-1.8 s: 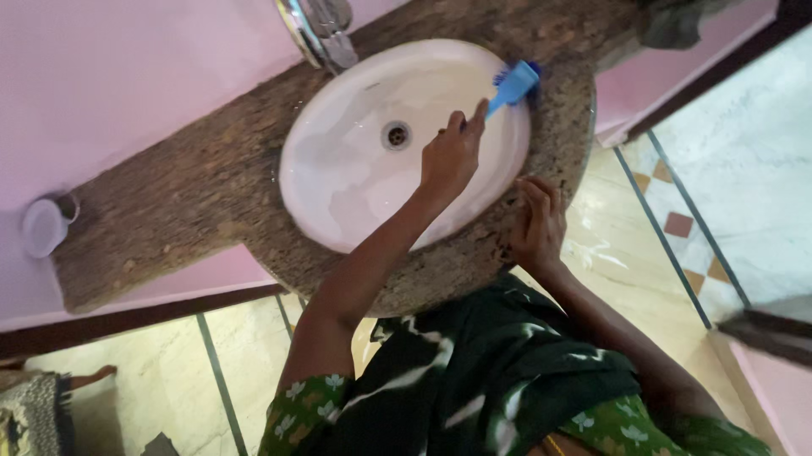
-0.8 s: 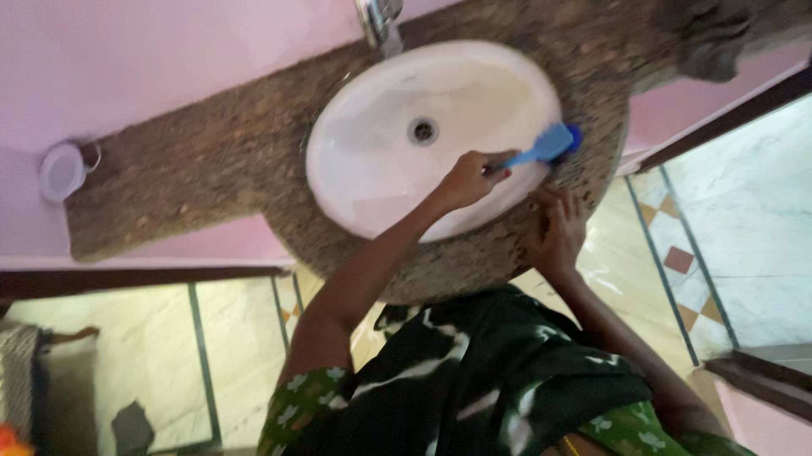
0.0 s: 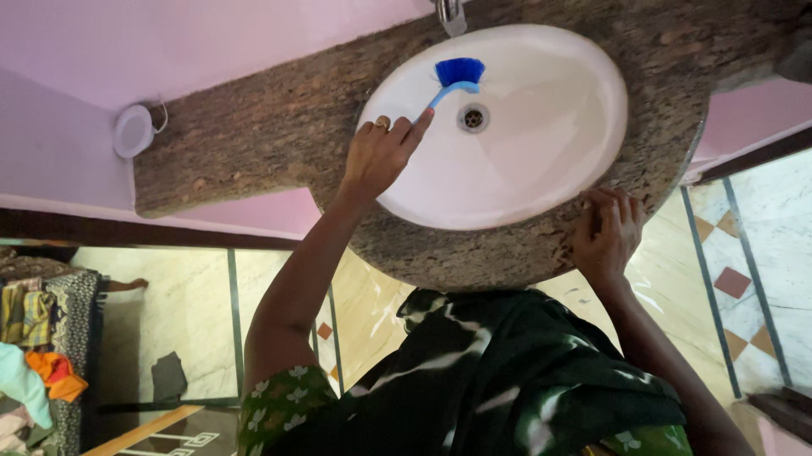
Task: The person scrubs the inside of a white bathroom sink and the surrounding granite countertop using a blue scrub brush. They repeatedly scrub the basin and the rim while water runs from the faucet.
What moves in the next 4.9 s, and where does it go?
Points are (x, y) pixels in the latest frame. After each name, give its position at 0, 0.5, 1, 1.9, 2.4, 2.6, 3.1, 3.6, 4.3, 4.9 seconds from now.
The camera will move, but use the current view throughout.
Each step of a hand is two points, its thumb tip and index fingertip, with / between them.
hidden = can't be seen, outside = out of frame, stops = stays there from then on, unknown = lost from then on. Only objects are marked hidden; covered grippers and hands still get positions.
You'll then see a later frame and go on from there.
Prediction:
blue scrub brush: (453, 84) (453, 75) (412, 65) (348, 134) (469, 192) (396, 159) (542, 123) (476, 103) (528, 114) (481, 133)
left hand: (404, 137)/(429, 111) (405, 128)/(430, 104) (397, 95)/(397, 74) (326, 152)/(325, 140) (428, 205)/(436, 192) (384, 166)/(383, 154) (512, 142)/(519, 127) (463, 118)/(459, 115) (510, 131)/(512, 117) (464, 148)/(462, 141)
right hand: (590, 206)/(591, 196) (590, 203)/(591, 196) (591, 206)/(590, 200) (590, 200)/(589, 197) (582, 207)/(582, 200) (582, 213)/(583, 204) stops

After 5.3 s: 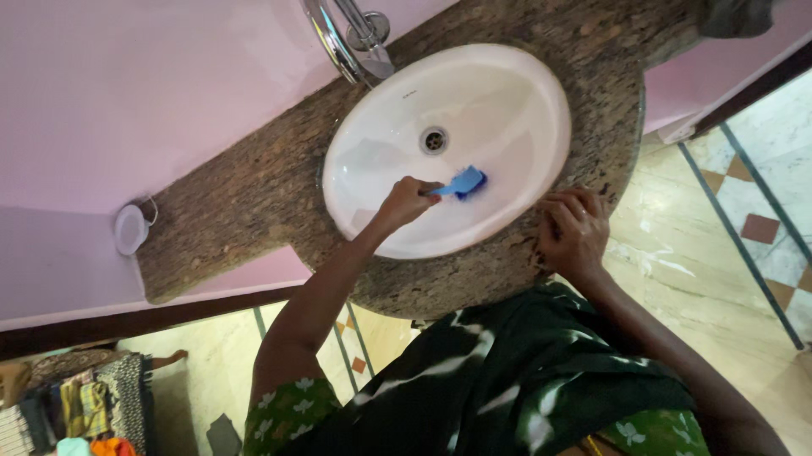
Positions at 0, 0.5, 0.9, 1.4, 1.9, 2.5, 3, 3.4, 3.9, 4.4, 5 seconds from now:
blue scrub brush: (461, 185) (438, 162) (424, 162) (413, 146) (494, 157) (436, 183) (480, 146) (461, 162) (426, 117) (379, 157) (380, 190)
left hand: (429, 195)/(430, 185) (419, 176)/(421, 164) (401, 191)/(412, 171) (398, 182)/(402, 158) (460, 172)/(465, 167) (413, 187)/(411, 183) (469, 190)/(469, 167) (307, 205)/(279, 188) (301, 202)/(274, 186) stops
right hand: (547, 209)/(545, 203) (545, 210)/(544, 202) (542, 209)/(540, 200) (545, 212)/(541, 204) (545, 211)/(543, 203) (545, 211)/(541, 203) (474, 178)/(470, 185) (487, 143)/(511, 146) (451, 120)/(460, 122) (396, 162)/(418, 163) (403, 179)/(424, 173)

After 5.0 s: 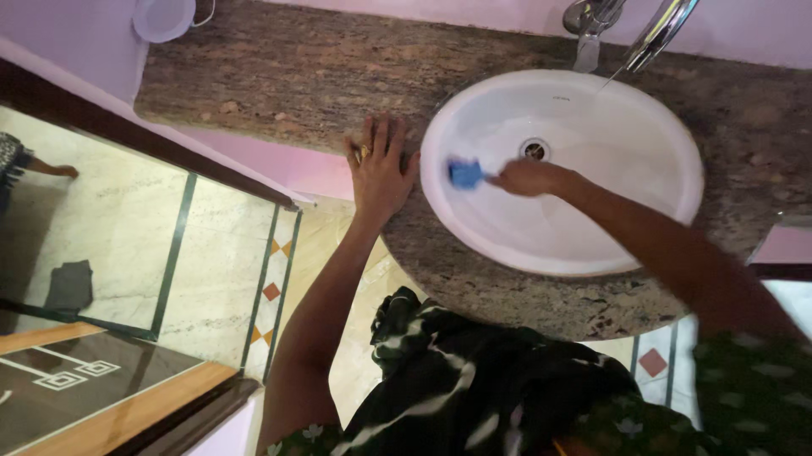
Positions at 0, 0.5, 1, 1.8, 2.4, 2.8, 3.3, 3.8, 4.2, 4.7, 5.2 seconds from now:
blue scrub brush: (468, 175) (545, 160) (474, 152) (551, 160) (543, 123) (539, 166) (457, 178) (482, 86) (528, 201) (584, 136) (600, 91)
left hand: (417, 154)/(401, 118) (417, 154)/(401, 119) (418, 152)/(401, 116) (417, 151)/(400, 115) (414, 152)/(398, 116) (414, 150)/(399, 117) (400, 145)/(389, 112) (400, 144)/(390, 112) (402, 146)/(393, 114) (406, 143)/(399, 111) (408, 142)/(400, 113)
right hand: (502, 182)/(518, 187) (565, 166)/(579, 172) (495, 170)/(503, 175) (553, 172)/(558, 176) (567, 147)/(571, 149) (559, 173)/(569, 178) (480, 182)/(487, 188) (500, 100)/(508, 127) (540, 203)/(555, 208) (595, 145)/(603, 154) (613, 107)/(628, 116)

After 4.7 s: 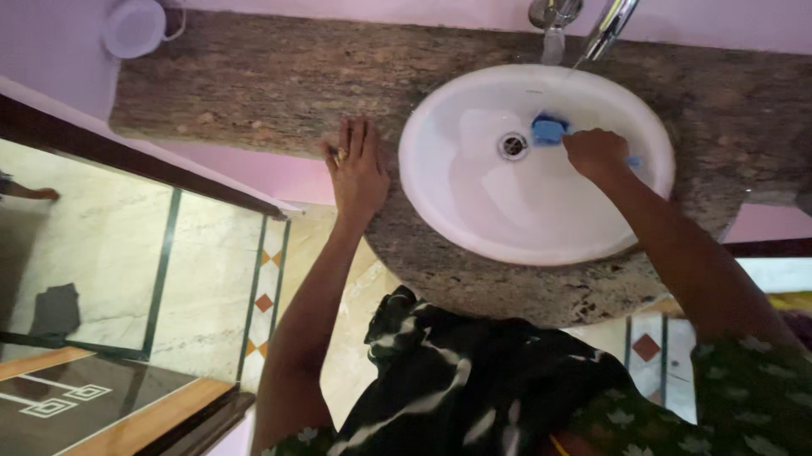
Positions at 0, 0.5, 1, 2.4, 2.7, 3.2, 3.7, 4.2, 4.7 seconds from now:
blue scrub brush: (552, 132) (562, 88) (626, 189) (509, 204) (529, 204) (542, 205) (555, 207) (488, 191) (475, 53)
left hand: (380, 150)/(370, 120) (381, 149)/(372, 121) (405, 140)/(379, 112) (434, 148)/(408, 110) (431, 146)/(403, 111) unknown
right hand: (563, 140)/(572, 147) (576, 102)/(591, 110) (646, 201)/(660, 202) (532, 212)/(534, 204) (544, 216)/(546, 208) unknown

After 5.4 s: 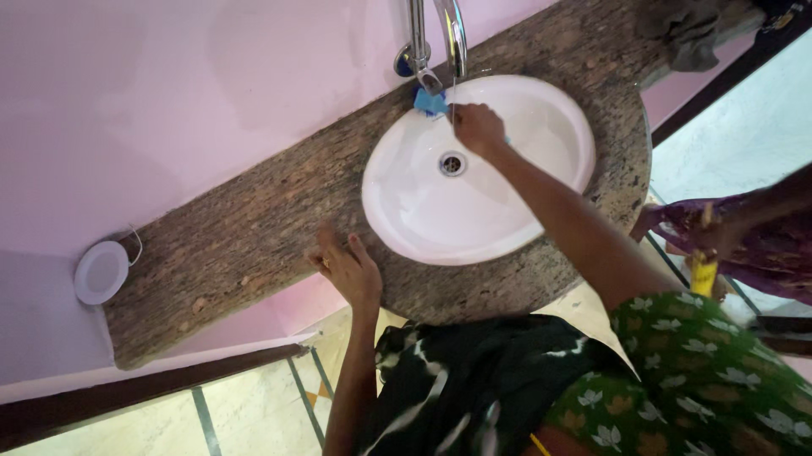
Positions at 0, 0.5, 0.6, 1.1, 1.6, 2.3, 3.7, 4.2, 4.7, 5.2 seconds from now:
blue scrub brush: (433, 104) (581, 136) (569, 171) (452, 225) (410, 200) (492, 217) (475, 93) (409, 132) (565, 161) (498, 245)
left hand: (353, 235)/(325, 220) (352, 231)/(325, 220) (353, 228)/(325, 217) (357, 231)/(329, 217) (372, 229)/(343, 214) (407, 232)/(374, 215) (373, 243)/(349, 224) (375, 243)/(353, 226) (382, 242)/(361, 224) (378, 239)/(359, 221)
right hand: (457, 116)/(456, 119) (604, 135)/(620, 138) (591, 170)/(598, 170) (469, 219)/(474, 217) (427, 198)/(432, 197) (476, 204)/(489, 206) (495, 103)/(497, 104) (425, 148)/(426, 151) (561, 161)/(575, 159) (518, 228)/(531, 234)

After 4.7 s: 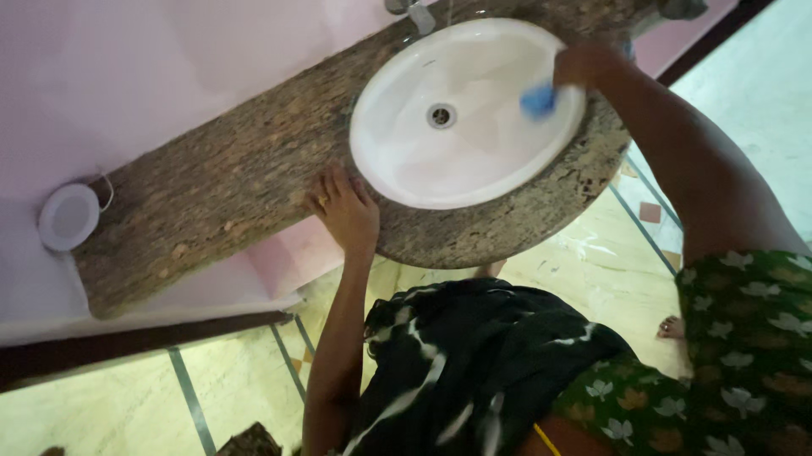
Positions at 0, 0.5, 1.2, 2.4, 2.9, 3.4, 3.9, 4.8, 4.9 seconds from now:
blue scrub brush: (540, 100) (473, 184) (469, 144) (507, 91) (414, 151) (392, 152) (475, 24) (536, 29) (578, 50)
right hand: (537, 100)/(551, 99) (493, 165)/(505, 173) (477, 140)/(493, 138) (518, 87)/(525, 83) (452, 133)/(444, 128) (418, 149)/(420, 148) (491, 32)/(495, 34) (547, 25)/(560, 28) (595, 51)/(602, 54)

